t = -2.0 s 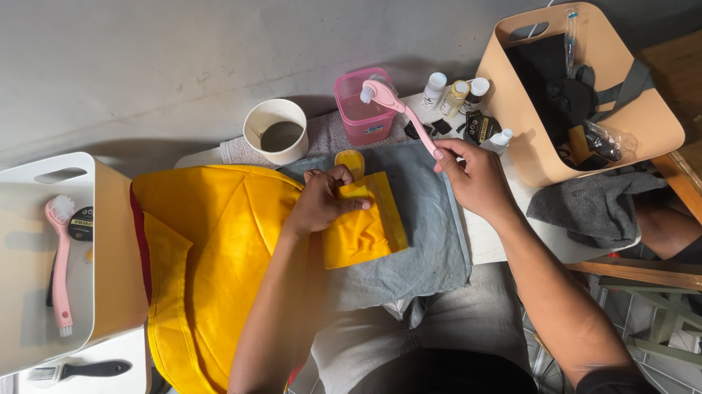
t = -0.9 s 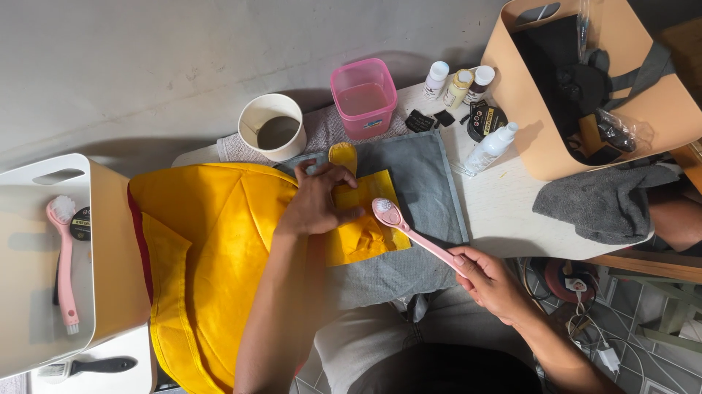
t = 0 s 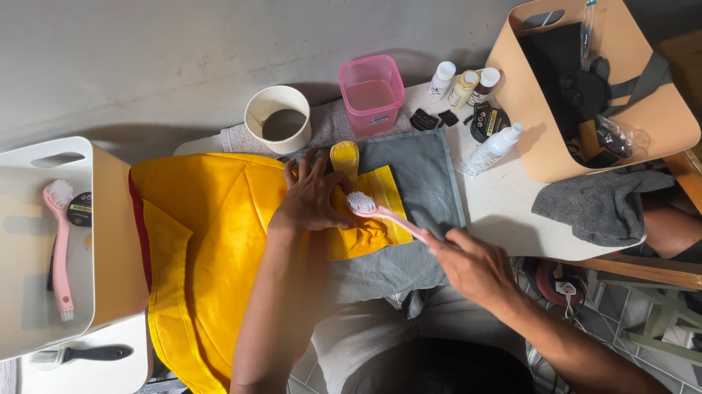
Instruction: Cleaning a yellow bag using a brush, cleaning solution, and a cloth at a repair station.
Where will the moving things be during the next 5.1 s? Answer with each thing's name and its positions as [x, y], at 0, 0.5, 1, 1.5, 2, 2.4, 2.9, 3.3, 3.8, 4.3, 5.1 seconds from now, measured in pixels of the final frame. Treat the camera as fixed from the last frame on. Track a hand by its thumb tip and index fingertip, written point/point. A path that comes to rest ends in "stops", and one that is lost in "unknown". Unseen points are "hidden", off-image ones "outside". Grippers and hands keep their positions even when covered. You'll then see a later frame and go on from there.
pink long-handled brush: [401, 223] [408, 201] [419, 191] [427, 205] [427, 205] [427, 205] [427, 205] [427, 205] [427, 205] [410, 216] [407, 213]
white spray bottle: [493, 150] [493, 150] [493, 150] [493, 150] [399, 216] [394, 215] [440, 172] [509, 148] [503, 144] stops
right hand: [436, 250]/[420, 238] [445, 233]/[428, 217] [453, 224]/[442, 209] [470, 164]/[545, 120] [408, 223]/[369, 191] [402, 223]/[361, 186] [428, 190]/[445, 145] [486, 154]/[523, 116] [467, 209]/[477, 171] [442, 240]/[425, 222] [443, 235]/[427, 219]

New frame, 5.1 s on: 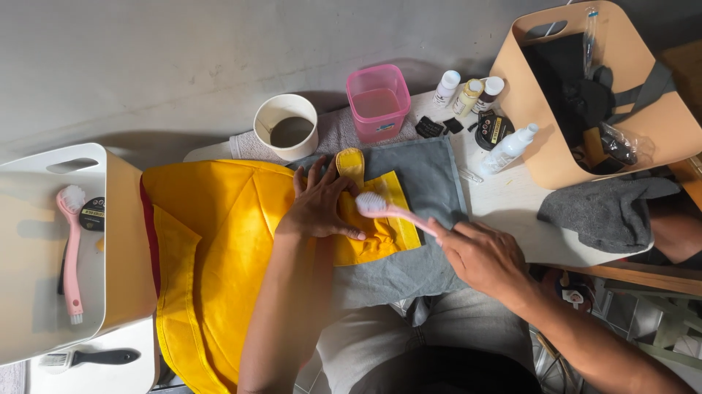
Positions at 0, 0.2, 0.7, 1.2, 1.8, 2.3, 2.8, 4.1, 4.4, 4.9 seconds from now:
pink long-handled brush: [412, 218] [413, 210] [409, 208] [405, 210] [425, 248] [440, 253] [439, 252] [418, 239] [413, 203] [432, 204]
right hand: [449, 241]/[432, 224] [449, 230]/[427, 213] [436, 227]/[429, 222] [434, 233]/[415, 215] [464, 281]/[442, 257] [477, 292]/[462, 263] [472, 292]/[458, 263] [450, 275]/[435, 250] [439, 231]/[424, 208] [457, 235]/[444, 220]

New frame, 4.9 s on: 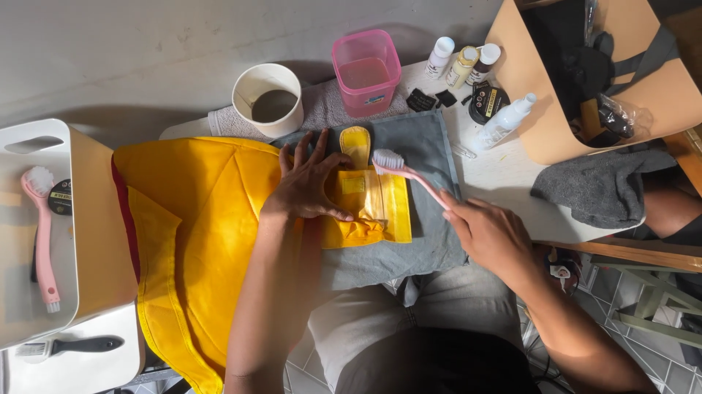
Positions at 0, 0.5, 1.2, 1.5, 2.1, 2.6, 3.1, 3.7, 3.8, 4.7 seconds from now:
pink long-handled brush: [423, 183] [435, 195] [435, 215] [421, 217] [430, 216] [423, 208] [410, 211] [456, 153] [451, 152] [398, 75]
left hand: [359, 215]/[351, 165] [360, 214]/[352, 164] [352, 220]/[353, 169] [361, 207]/[354, 164] [359, 209]/[355, 165] [358, 208]/[355, 165] [358, 210]/[356, 165] [359, 205]/[358, 174] [368, 191]/[361, 176] [367, 165]/[363, 176]
right hand: [449, 214]/[436, 199] [469, 228]/[452, 208] [474, 240]/[456, 220] [458, 240]/[442, 230] [466, 234]/[451, 226] [455, 232]/[438, 218] [447, 229]/[428, 217] [481, 201]/[476, 181] [473, 200]/[468, 179] [607, 184]/[616, 176]

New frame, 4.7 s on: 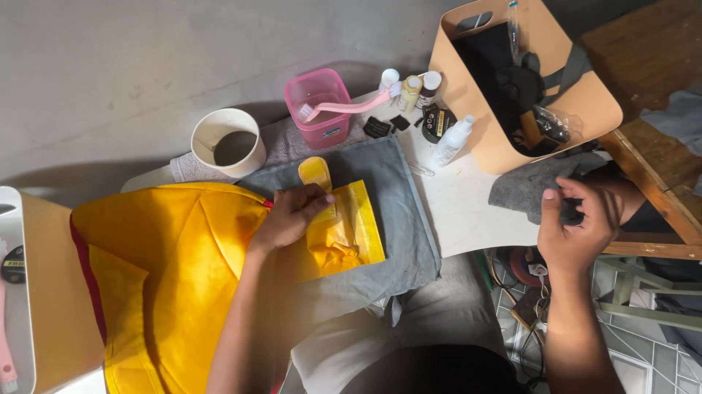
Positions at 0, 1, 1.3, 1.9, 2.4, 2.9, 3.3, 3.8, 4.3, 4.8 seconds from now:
small yellow fabric pouch: [341, 229] [320, 231] [337, 230] [342, 215] [323, 209] [334, 228] [322, 231] [334, 227] [360, 209] [400, 268]
dark gray terry cloth: [537, 186] [322, 229] [378, 307] [346, 274] [348, 234] [408, 296] [366, 250] [465, 294] [494, 218] [513, 217]
left hand: [333, 195]/[332, 205] [322, 206]/[315, 214] [327, 189]/[331, 208] [329, 193]/[329, 212] [324, 197]/[322, 213] [330, 188]/[330, 208] [331, 191]/[327, 210] [325, 189]/[330, 197] [326, 226]/[324, 219] [380, 325]/[396, 292]
right hand: [554, 188]/[560, 180] [343, 253]/[343, 231] [416, 293]/[399, 283] [377, 281]/[344, 252] [367, 239]/[362, 202] [439, 254]/[410, 241] [380, 242]/[362, 227] [524, 268]/[496, 245] [520, 216]/[535, 197] [449, 282]/[439, 279]

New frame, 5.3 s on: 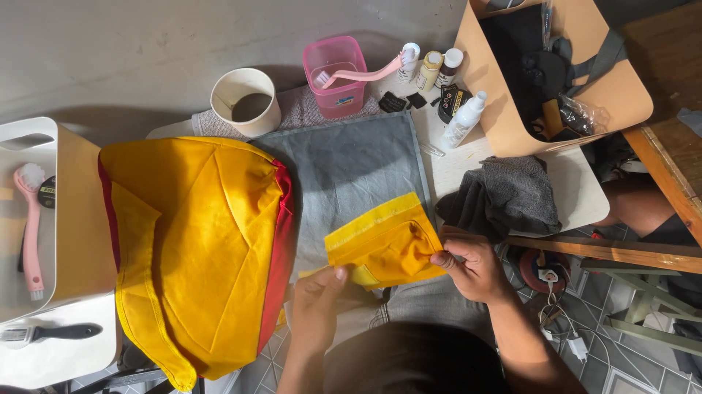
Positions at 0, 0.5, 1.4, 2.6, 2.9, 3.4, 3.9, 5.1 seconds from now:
small yellow fabric pouch: [383, 243] [400, 255] [384, 247] [337, 206] [339, 206] [337, 207] [336, 210] [323, 216]
left hand: [343, 269]/[361, 272] [294, 294]/[370, 272] [280, 334]/[381, 269] [236, 278]/[313, 208] [239, 278]/[316, 212] [239, 279]/[314, 209] [236, 281]/[309, 207] [275, 329]/[357, 238]
right hand: [434, 257]/[450, 270] [440, 262]/[458, 270] [484, 259]/[472, 237] [397, 238]/[398, 212] stops

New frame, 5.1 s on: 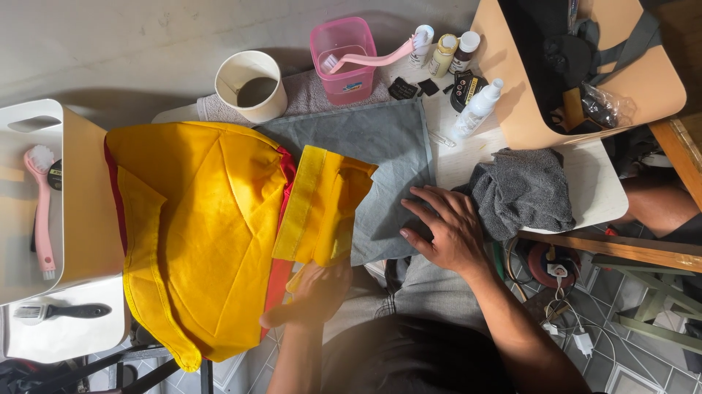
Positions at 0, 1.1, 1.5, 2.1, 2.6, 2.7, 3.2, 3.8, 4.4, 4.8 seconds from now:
small yellow fabric pouch: [324, 206] [380, 235] [383, 226] [402, 233] [374, 229] [378, 229] [446, 198] [368, 234] [363, 286] hidden
left hand: [272, 319]/[358, 229] [273, 308]/[385, 247] [315, 267]/[365, 238] [313, 280]/[378, 244] [273, 301]/[362, 239] [280, 296]/[361, 245] [315, 229]/[344, 223] [358, 294]/[409, 270] [342, 271]/[394, 239] unknown
right hand: [402, 230]/[404, 204] [442, 214]/[427, 175] [427, 223]/[436, 237] [444, 224]/[439, 234] [413, 248]/[414, 224] [419, 249]/[416, 223] [461, 248]/[462, 247] [373, 361]/[337, 295] [486, 318]/[491, 280] [507, 311]/[470, 292]

